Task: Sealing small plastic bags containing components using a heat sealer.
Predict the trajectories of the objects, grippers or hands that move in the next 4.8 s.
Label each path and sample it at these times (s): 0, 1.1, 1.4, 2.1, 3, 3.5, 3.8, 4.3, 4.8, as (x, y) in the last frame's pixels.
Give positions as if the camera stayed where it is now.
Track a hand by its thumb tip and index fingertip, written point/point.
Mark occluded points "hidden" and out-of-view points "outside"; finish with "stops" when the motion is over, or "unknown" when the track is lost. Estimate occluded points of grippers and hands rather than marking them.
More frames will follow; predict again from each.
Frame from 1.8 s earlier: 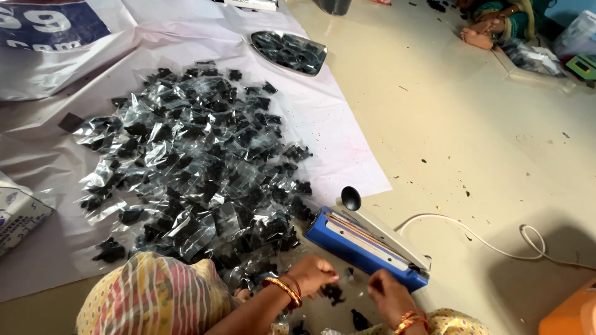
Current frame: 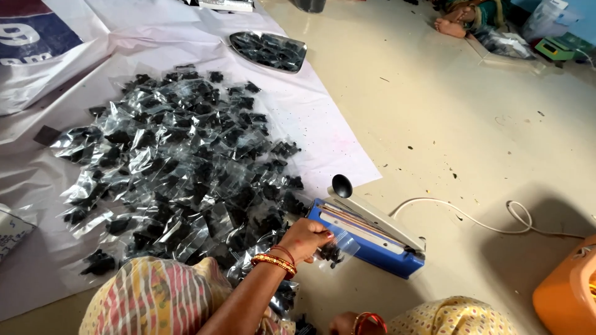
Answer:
small clear bag of black pieces: (332, 250) (344, 263) (347, 253) (346, 251) (340, 250) (343, 254) (335, 269) hidden hidden
left hand: (331, 234)/(331, 243) (341, 237)/(340, 256) (337, 254)/(338, 254) (334, 256)/(338, 254) (333, 238)/(336, 246) (334, 251)/(336, 255) (343, 253)/(336, 235) (338, 275)/(332, 263) (323, 255)/(324, 254)
right hand: (338, 330)/(334, 331) (365, 255)/(360, 258) (369, 248)/(357, 249) (365, 254)/(355, 250) (362, 262)/(350, 249) (360, 263)/(348, 259) (346, 272)/(342, 265) (335, 285)/(333, 268) (379, 250)/(356, 255)

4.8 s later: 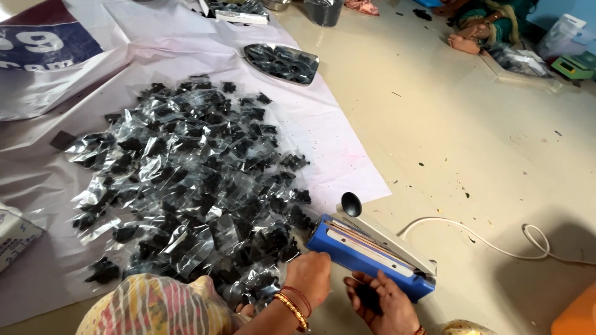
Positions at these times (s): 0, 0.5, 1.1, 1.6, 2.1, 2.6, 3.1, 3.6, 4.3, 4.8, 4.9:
blue heat sealer with lever: (375, 250) (375, 250) (375, 250) (375, 250) (375, 250) (375, 250) (375, 250) (375, 250) (375, 250) (364, 246) (361, 248)
small clear bag of black pieces: hidden hidden hidden hidden hidden (336, 298) (344, 281) (341, 275) (345, 265) stops
handful of small black pieces: (367, 297) (370, 290) (368, 298) (349, 289) hidden hidden hidden hidden hidden hidden hidden
left hand: (321, 273)/(322, 271) (321, 269)/(320, 269) (326, 272)/(321, 270) (327, 282)/(325, 282) (327, 286)/(325, 286) (333, 278)/(331, 280) (346, 284)/(347, 282) (345, 281)/(347, 276) (344, 264)/(343, 266) (347, 254)/(346, 257) (347, 253)/(346, 257)
right hand: (379, 270)/(356, 273) (394, 267)/(352, 264) (383, 278)/(361, 281) (347, 291)/(340, 281) (341, 285)/(343, 281) (340, 305)/(342, 290) (356, 285)/(357, 276) (350, 287)/(346, 278) (355, 265)/(355, 265) (353, 194)/(351, 198) (333, 190)/(340, 203)

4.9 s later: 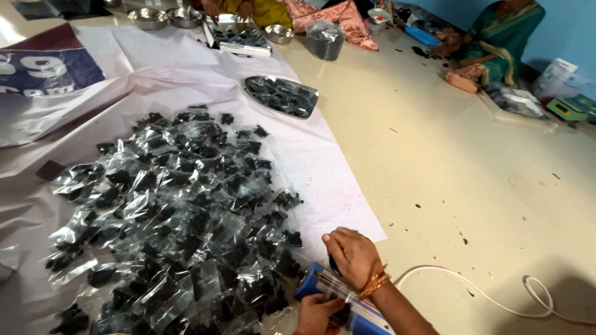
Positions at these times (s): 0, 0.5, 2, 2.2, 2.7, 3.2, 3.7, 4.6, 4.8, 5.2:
blue heat sealer with lever: (356, 303) (351, 302) (370, 302) stops
small clear bag of black pieces: (343, 313) (342, 313) (301, 310) (202, 234) hidden hidden hidden hidden hidden hidden
small clear bag of black pieces: hidden hidden hidden hidden outside outside (326, 331) (328, 330) (332, 329) (333, 322)
left hand: (342, 299)/(341, 303) (342, 296)/(340, 306) (286, 295)/(295, 289) (228, 252)/(216, 238) (251, 276)/(239, 271) outside outside/(338, 334) outside/(341, 325) outside/(340, 329) (338, 322)/(340, 317)
right hand: (328, 236)/(335, 249) (307, 240)/(321, 254) (322, 330)/(325, 330) outside outside (339, 334)/(346, 326) outside/(336, 323) (344, 329)/(338, 320) (344, 330)/(340, 325) (350, 313)/(350, 310)

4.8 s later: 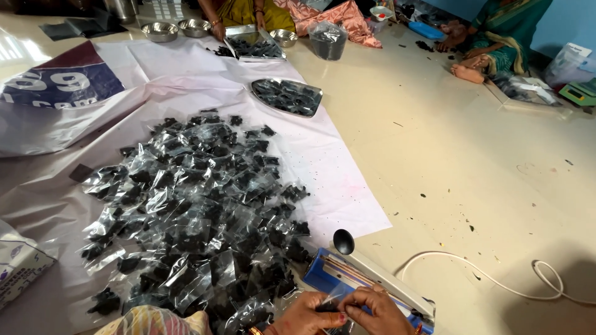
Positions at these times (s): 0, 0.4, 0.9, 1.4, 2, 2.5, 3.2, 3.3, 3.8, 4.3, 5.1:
blue heat sealer with lever: (370, 285) (370, 285) (370, 285) (353, 290) (353, 288) (351, 284) (364, 290) stops
small clear bag of black pieces: (335, 311) (337, 306) (343, 298) (347, 299) (349, 300) (341, 298) (306, 304) (286, 289) (236, 242) hidden hidden
left hand: (341, 319)/(343, 311) (340, 304)/(342, 300) (342, 296)/(343, 298) (346, 289)/(347, 295) (347, 287)/(348, 294) (343, 290)/(344, 295) (310, 287)/(303, 293) (283, 268)/(282, 273) (248, 254)/(234, 245) (329, 320)/(328, 314) (331, 322)/(334, 317)
right hand: (347, 312)/(343, 308) (353, 299)/(354, 296) (368, 243)/(366, 239) (311, 224)/(320, 246) (300, 230)/(313, 250) (338, 216)/(334, 221) (320, 298)/(322, 301) (313, 311)/(316, 311) outside (344, 309)/(352, 296) (342, 302)/(344, 274)

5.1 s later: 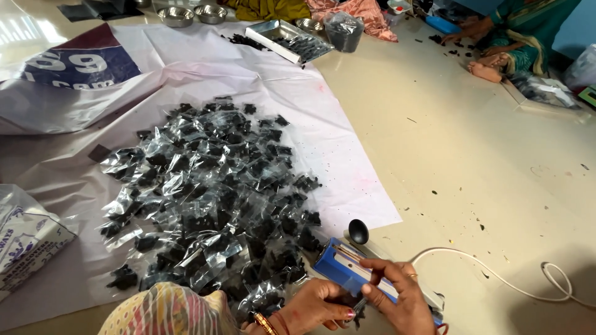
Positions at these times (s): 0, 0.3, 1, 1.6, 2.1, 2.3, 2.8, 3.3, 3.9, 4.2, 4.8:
blue heat sealer with lever: (380, 277) (380, 277) (380, 277) (380, 277) (380, 277) (380, 277) (380, 277) (369, 279) (372, 284) (371, 288) (387, 282)
small clear bag of black pieces: (354, 301) (356, 305) (355, 308) (351, 304) (356, 302) (357, 301) (353, 298) (358, 288) (362, 295) stops
left hand: (349, 310)/(352, 305) (353, 309)/(355, 306) (350, 304)/(354, 304) (350, 302)/(354, 302) (352, 307)/(356, 303) (352, 303)/(354, 300) (350, 293)/(351, 295) (356, 279)/(357, 285) (358, 276)/(360, 288) (356, 279)/(358, 288) (350, 289)/(355, 289)
right hand: (361, 291)/(363, 265) (362, 311)/(365, 288) (357, 315)/(356, 297) (364, 317)/(363, 309) (363, 311)/(366, 303) (364, 301)/(372, 282) (378, 286)/(386, 271) (334, 219)/(345, 235) (321, 229)/(330, 237) (320, 229)/(330, 238) (422, 261)/(417, 259)

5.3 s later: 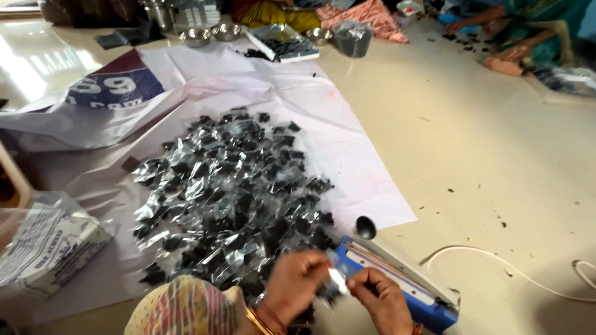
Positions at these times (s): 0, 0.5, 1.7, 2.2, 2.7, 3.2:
small clear bag of black pieces: (332, 281) (228, 211) hidden hidden hidden hidden
heap of filled plastic bags: (235, 205) (235, 205) (242, 192) (240, 187) (240, 192) (240, 192)
left hand: (324, 266)/(322, 266) (244, 216)/(227, 206) (258, 252)/(260, 241) (249, 227)/(247, 213) (292, 239)/(286, 235) (309, 244)/(305, 245)
right hand: (353, 284)/(354, 287) (290, 334)/(281, 320) (285, 275)/(268, 262) (296, 257)/(299, 237) (315, 255)/(318, 253) (330, 257)/(328, 264)

